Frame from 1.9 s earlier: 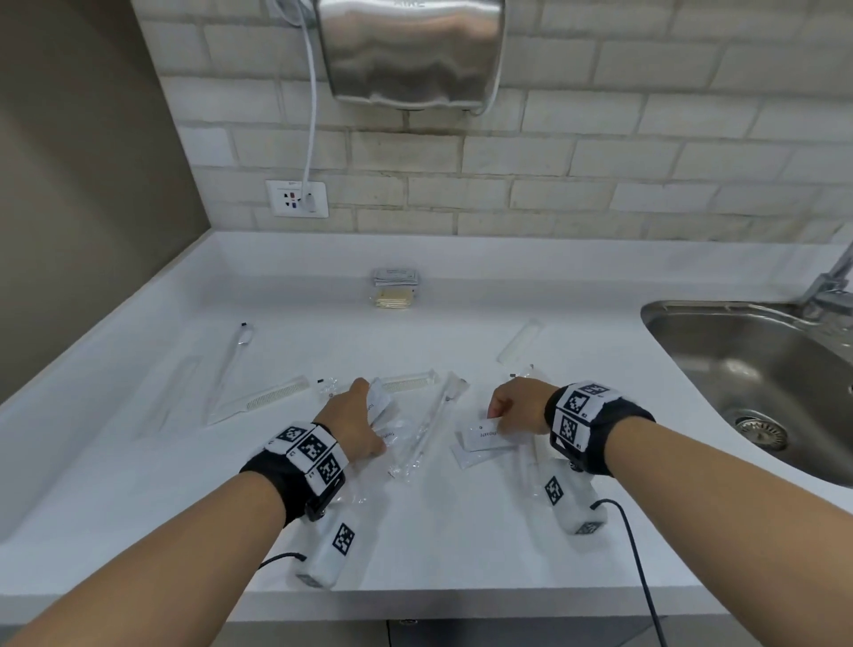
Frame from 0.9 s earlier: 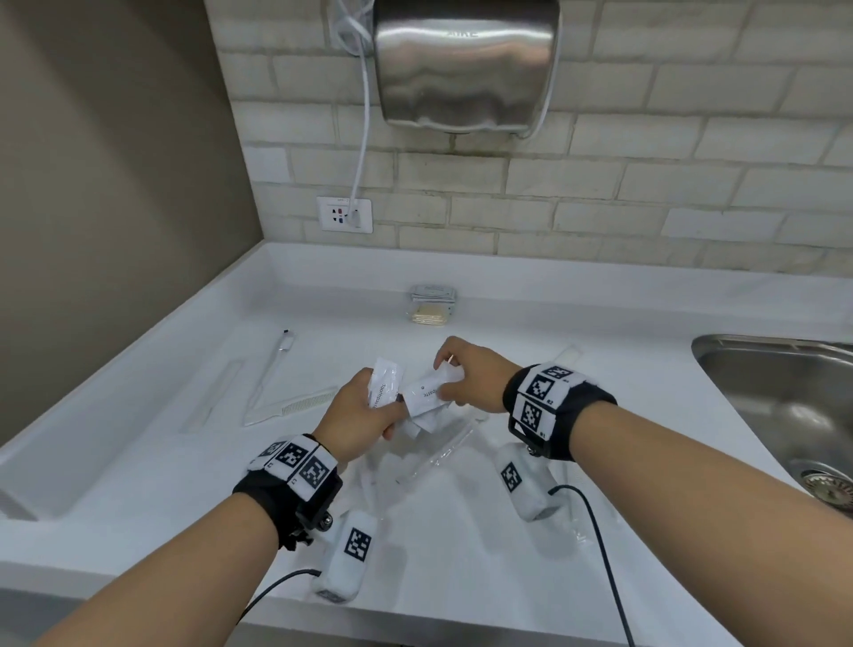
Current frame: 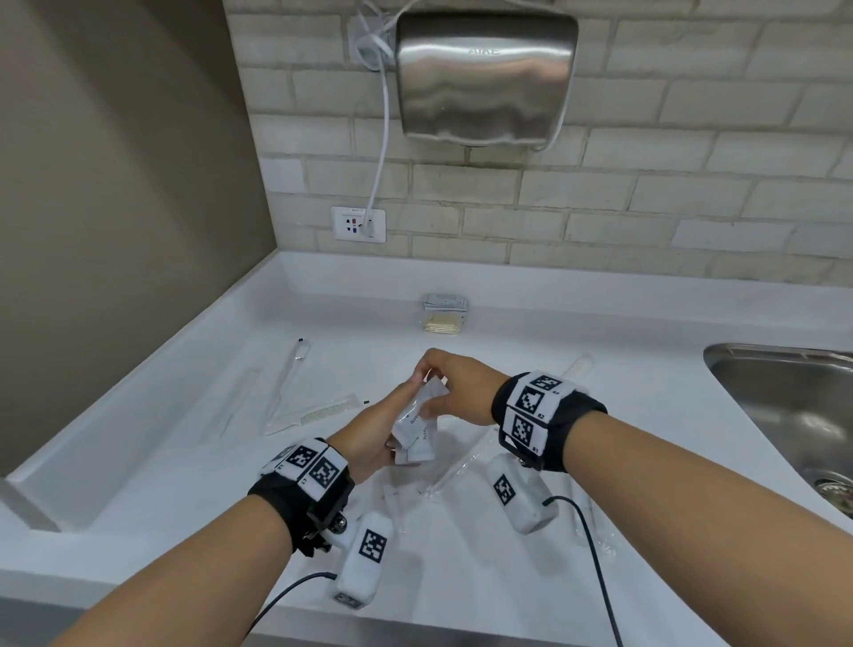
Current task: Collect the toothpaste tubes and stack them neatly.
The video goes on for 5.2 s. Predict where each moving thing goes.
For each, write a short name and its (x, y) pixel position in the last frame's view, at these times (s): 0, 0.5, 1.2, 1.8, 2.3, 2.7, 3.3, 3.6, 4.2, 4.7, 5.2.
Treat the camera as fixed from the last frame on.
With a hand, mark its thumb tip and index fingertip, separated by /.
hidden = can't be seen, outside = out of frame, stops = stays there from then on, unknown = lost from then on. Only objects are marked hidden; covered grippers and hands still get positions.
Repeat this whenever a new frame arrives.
small white toothpaste packets: (416, 422) (410, 405) (415, 392) (440, 393) (477, 350) (484, 348) (476, 354) (471, 351) (473, 350) (472, 350) (483, 318)
left hand: (426, 375)/(451, 394) (421, 397)/(429, 389) (431, 411)/(451, 383) (450, 412)/(449, 383) (480, 361)/(474, 352) (469, 351)/(471, 346) (460, 356)/(463, 353) (464, 355)/(462, 340) (469, 358)/(464, 355) (469, 359)/(464, 358) (486, 335)/(484, 334)
right hand: (420, 410)/(416, 383) (409, 449)/(406, 348) (405, 442)/(397, 328) (432, 416)/(421, 370) (490, 351)/(488, 348) (495, 345)/(490, 342) (488, 358)/(476, 350) (493, 353)/(478, 350) (481, 358)/(475, 353) (479, 360)/(474, 354) (490, 321)/(485, 304)

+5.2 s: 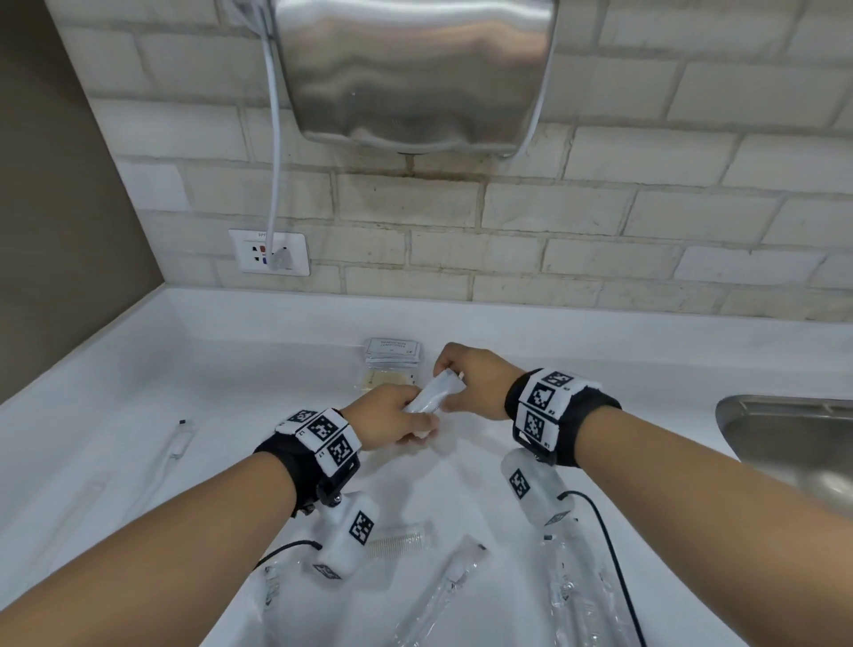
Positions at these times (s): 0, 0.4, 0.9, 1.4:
left hand: (437, 422)/(435, 418) (456, 398)/(458, 406) (450, 410)/(462, 401) (427, 406)/(426, 399)
right hand: (442, 402)/(436, 374) (422, 433)/(431, 332) (422, 435)/(419, 354) (427, 447)/(418, 383)

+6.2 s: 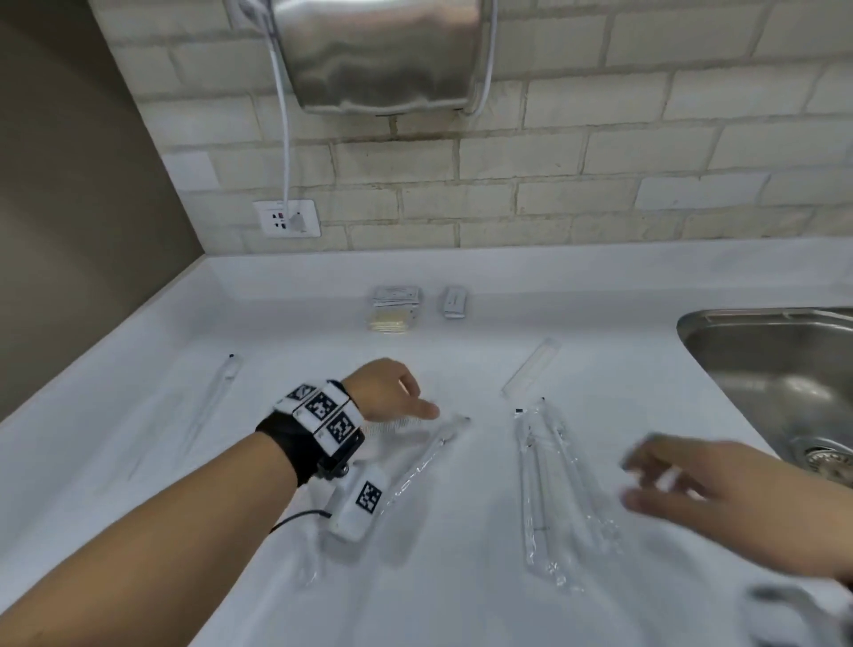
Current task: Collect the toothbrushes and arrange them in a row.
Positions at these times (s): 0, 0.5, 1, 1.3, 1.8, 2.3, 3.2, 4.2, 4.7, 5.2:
bunch of wrapped toothbrushes: (421, 464) (435, 468) (419, 439) (411, 432) (322, 443) (263, 410) (219, 421) (164, 419) (129, 403) (139, 416)
wrapped toothbrush: (211, 403) (211, 403) (211, 403) (211, 403) (211, 403) hidden hidden (253, 415) (240, 401) (240, 401)
wrapped toothbrush: (549, 487) (533, 472) (500, 426) (453, 424) hidden hidden hidden hidden hidden hidden

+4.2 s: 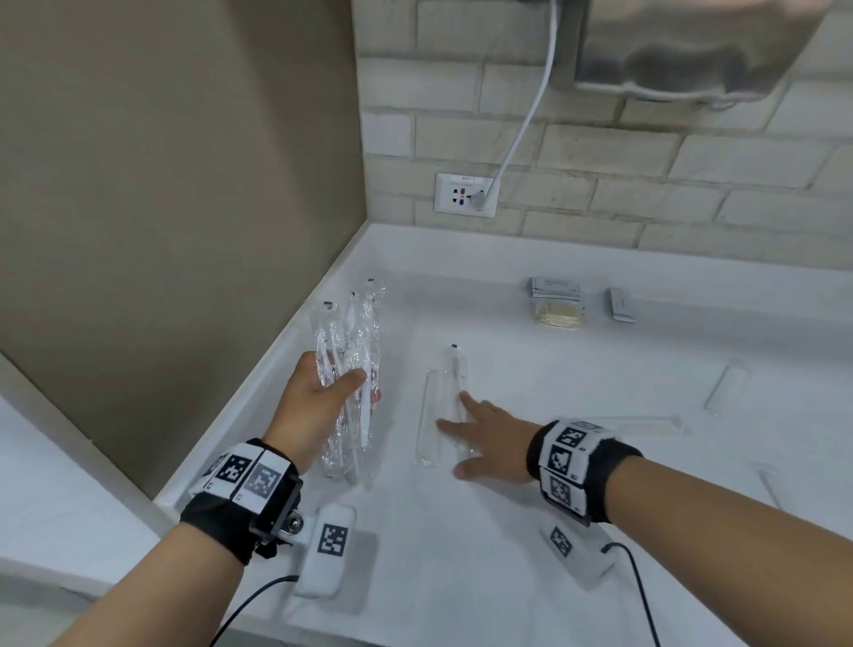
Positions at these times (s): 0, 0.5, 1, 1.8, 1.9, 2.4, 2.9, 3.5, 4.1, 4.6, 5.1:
bunch of wrapped toothbrushes: (349, 380) (322, 361) (325, 375) (362, 375) (363, 376) (414, 373) (385, 367) (450, 367) (486, 378) (509, 358) (564, 353)
wrapped toothbrush: (461, 394) (459, 378) (459, 378) (430, 395) (432, 394) (438, 354) hidden hidden hidden hidden hidden
wrapped white combs: (432, 416) hidden hidden hidden hidden hidden (437, 407) (583, 412) (576, 415) (567, 389) (680, 368)
left hand: (365, 366)/(352, 354) (338, 354)/(325, 338) (341, 359)/(330, 342) (375, 362)/(367, 352) (376, 364)/(368, 351) (434, 362)/(428, 343) (417, 370)/(385, 332) (482, 374)/(450, 337) (519, 381)/(485, 346) (540, 363)/(506, 326) (598, 363)/(562, 325)
right hand: (450, 471)/(437, 418) (377, 438)/(348, 394) (402, 437)/(384, 420) (438, 418)/(443, 402) (446, 411)/(450, 399) (418, 342)/(439, 335) (416, 431)/(444, 425) (490, 416)/(499, 421) (572, 400)/(586, 414) (559, 417)/(570, 414) (660, 402)/(670, 399)

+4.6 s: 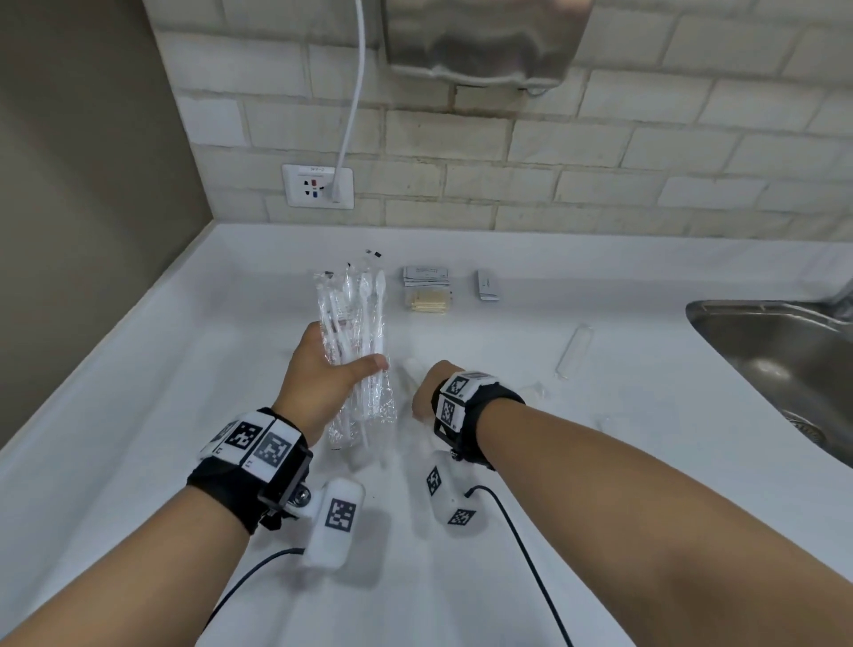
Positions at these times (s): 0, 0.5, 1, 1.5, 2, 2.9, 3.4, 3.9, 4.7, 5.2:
bunch of wrapped toothbrushes: (356, 355) (409, 342) (466, 349) (443, 336) (442, 334) (426, 330) (409, 337) (385, 337) (222, 317) (242, 300)
wrapped white combs: (416, 378) (512, 341) (585, 406) (540, 356) (481, 349) (541, 322) (546, 335) (487, 355) (296, 307) (295, 300)
left hand: (385, 356)/(352, 322) (440, 348)/(408, 314) (498, 357)/(464, 322) (474, 340)/(440, 310) (469, 338)/(436, 312) (452, 332)/(424, 308) (435, 337)/(405, 314) (413, 339)/(382, 314) (249, 311)/(216, 293) (264, 294)/(226, 274)
right hand: (423, 405)/(429, 401) (509, 375)/(518, 370) (590, 444)/(593, 432) (529, 365)/(552, 388) (483, 387)/(499, 371) (551, 336)/(555, 333) (559, 370)/(565, 363) (502, 389)/(516, 377) (283, 296)/(313, 301) (306, 298)/(313, 305)

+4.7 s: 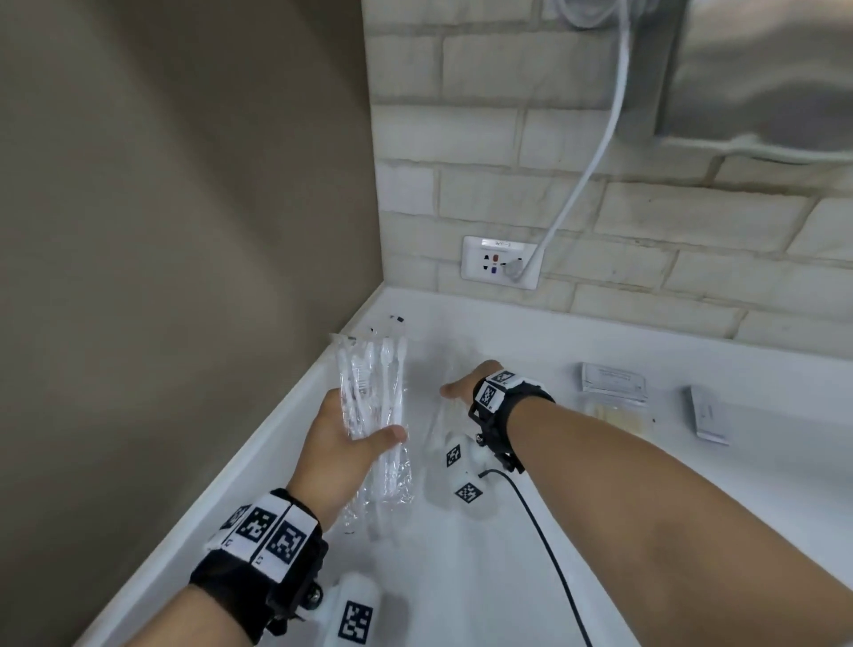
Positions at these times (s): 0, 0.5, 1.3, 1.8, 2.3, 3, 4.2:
bunch of wrapped toothbrushes: (375, 424) (399, 400) (645, 487) outside outside outside outside
left hand: (405, 423)/(374, 392) (423, 397)/(388, 363) (686, 501)/(646, 451) outside outside (822, 461)/(780, 441) outside/(835, 467)
right hand: (439, 388)/(469, 394) (461, 387)/(466, 394) (637, 463)/(658, 461) outside outside outside outside/(848, 469)

